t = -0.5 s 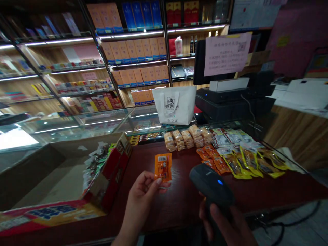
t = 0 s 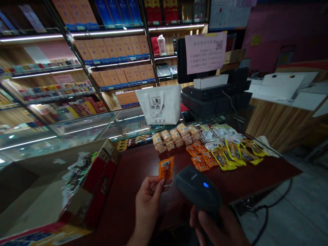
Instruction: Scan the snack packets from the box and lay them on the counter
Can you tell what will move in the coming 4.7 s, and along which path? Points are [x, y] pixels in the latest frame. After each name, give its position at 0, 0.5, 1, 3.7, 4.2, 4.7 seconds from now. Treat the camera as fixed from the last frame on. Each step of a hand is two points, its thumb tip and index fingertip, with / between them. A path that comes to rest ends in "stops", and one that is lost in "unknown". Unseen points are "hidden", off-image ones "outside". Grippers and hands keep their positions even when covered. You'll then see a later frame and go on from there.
handheld barcode scanner: [201, 186] [205, 187] [259, 177] hidden hidden [212, 186]
orange snack packet: [166, 169] [172, 168] [199, 161] hidden hidden hidden
orange snack packet: hidden hidden hidden hidden [50, 178] [160, 193]
left hand: [166, 180]/[161, 183] [172, 177]/[166, 180] [199, 165]/[195, 165] unknown

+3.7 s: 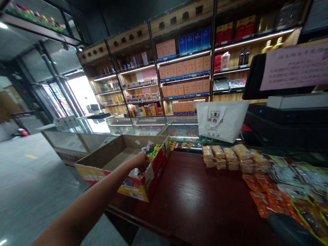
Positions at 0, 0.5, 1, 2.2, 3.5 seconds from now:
handheld barcode scanner: hidden hidden [299, 232] outside outside
orange snack packet: hidden [143, 147] [222, 196] [244, 200] [270, 197]

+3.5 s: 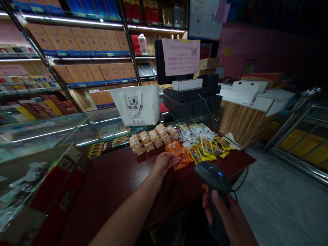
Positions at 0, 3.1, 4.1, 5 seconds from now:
handheld barcode scanner: [213, 178] [184, 189] [187, 190] [183, 194]
orange snack packet: hidden [129, 204] [158, 181] [160, 178]
left hand: [175, 154]/[172, 154] [116, 200]/[113, 202] [158, 191]/[158, 189] [158, 188]/[159, 184]
right hand: [212, 189]/[202, 193] [180, 205]/[177, 214] [182, 207]/[181, 210] [180, 210]/[181, 227]

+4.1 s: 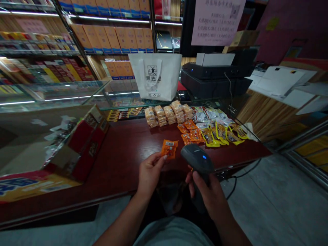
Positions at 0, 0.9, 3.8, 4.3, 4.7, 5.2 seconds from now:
handheld barcode scanner: [197, 160] [193, 162] hidden hidden hidden [196, 147]
orange snack packet: hidden hidden hidden [45, 153] [47, 125] [166, 161]
right hand: [192, 171]/[189, 175] [190, 173]/[188, 186] unknown

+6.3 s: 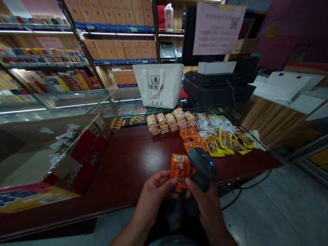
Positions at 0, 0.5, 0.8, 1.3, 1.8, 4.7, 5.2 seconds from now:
handheld barcode scanner: [203, 165] [193, 167] [192, 165] [196, 163] [208, 165] hidden hidden
orange snack packet: [180, 170] [171, 153] [171, 153] [173, 150] [173, 136] [175, 138] [175, 138]
orange snack packet: hidden hidden hidden hidden hidden [63, 181] [42, 139]
left hand: [178, 179]/[177, 175] [169, 162]/[165, 163] [168, 162]/[166, 163] [172, 156]/[167, 158] [174, 138]/[173, 137] [59, 176]/[63, 172] [34, 133]/[30, 138]
right hand: [187, 177]/[190, 180] [191, 181]/[187, 191] [189, 179]/[186, 192] [193, 174]/[188, 177] [206, 176]/[199, 176] unknown

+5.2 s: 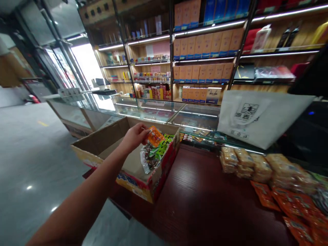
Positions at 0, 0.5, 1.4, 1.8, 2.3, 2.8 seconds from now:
orange snack packet: [155, 137] [264, 229] outside outside [282, 237] [286, 236]
left hand: [154, 131]/[150, 133] [247, 218]/[243, 213] outside outside outside outside

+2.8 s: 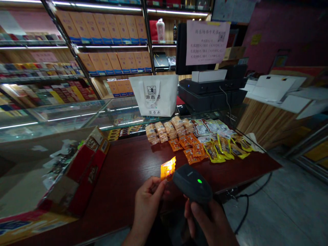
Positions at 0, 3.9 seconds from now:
left hand: [170, 181]/[165, 186] [54, 191]/[47, 188]

